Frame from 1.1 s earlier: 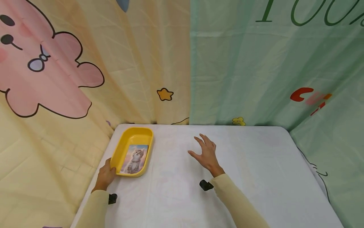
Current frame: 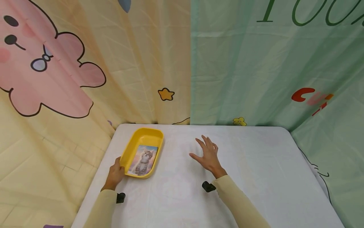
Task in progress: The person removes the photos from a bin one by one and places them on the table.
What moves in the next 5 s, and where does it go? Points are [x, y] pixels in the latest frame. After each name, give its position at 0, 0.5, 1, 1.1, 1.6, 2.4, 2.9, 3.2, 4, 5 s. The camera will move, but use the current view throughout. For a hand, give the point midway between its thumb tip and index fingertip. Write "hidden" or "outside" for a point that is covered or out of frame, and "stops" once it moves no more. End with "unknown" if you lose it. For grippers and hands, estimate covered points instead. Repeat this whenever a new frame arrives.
yellow plastic bin: [142, 153] [151, 153] [160, 154] [161, 154] [167, 155] [175, 157] [182, 159] [186, 161] stops
photo of kitten against pastel sky: [143, 160] [152, 161] [160, 162] [162, 162] [167, 162] [177, 165] [183, 168] [186, 169] stops
left hand: [119, 163] [129, 163] [137, 164] [139, 164] [146, 164] [157, 169] [165, 172] [167, 174] [170, 172] [171, 172]
right hand: [192, 147] [196, 149] [206, 153] [208, 153] [217, 154] [225, 154] unknown

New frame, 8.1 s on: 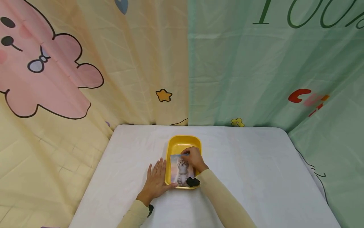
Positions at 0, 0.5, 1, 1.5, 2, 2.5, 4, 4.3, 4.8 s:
photo of kitten against pastel sky: [183, 170] [183, 170] [185, 164] [200, 146] [218, 143] [218, 151] [218, 154] stops
right hand: [179, 156] [181, 156] [186, 148] [207, 132] [224, 129] [221, 138] [192, 148] [184, 153] [180, 157]

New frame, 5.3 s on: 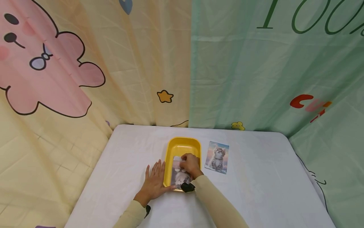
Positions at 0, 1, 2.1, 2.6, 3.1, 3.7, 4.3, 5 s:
brownish pet photo: [183, 173] [180, 173] [188, 166] [199, 154] [231, 154] [242, 163] stops
right hand: [179, 163] [176, 159] [188, 151] [206, 142] [238, 143] [248, 152] [250, 151] [219, 146]

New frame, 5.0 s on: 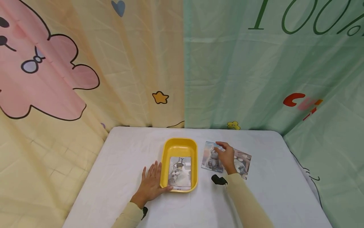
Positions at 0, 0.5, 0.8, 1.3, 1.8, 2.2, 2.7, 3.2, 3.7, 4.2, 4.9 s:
gray and white cat photo: [180, 172] [180, 172] [180, 172] [180, 172] [180, 172] [179, 174] [179, 174] [178, 174] [178, 174] [181, 168] [200, 161]
right hand: [215, 146] [189, 149] [180, 153] [174, 158] [175, 160] [174, 162] [176, 163] [174, 162] [174, 161] [181, 154] [206, 148]

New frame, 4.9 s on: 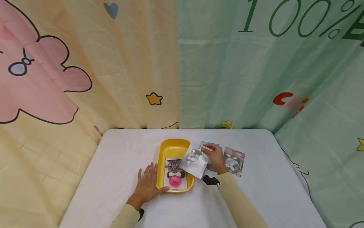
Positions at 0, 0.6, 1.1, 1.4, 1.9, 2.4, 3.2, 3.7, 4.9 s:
gray and white cat photo: [195, 161] [233, 164] [256, 171] stops
right hand: [201, 147] [239, 151] [262, 159] [263, 163] [265, 160] [241, 150] [187, 152] [172, 157] [170, 163]

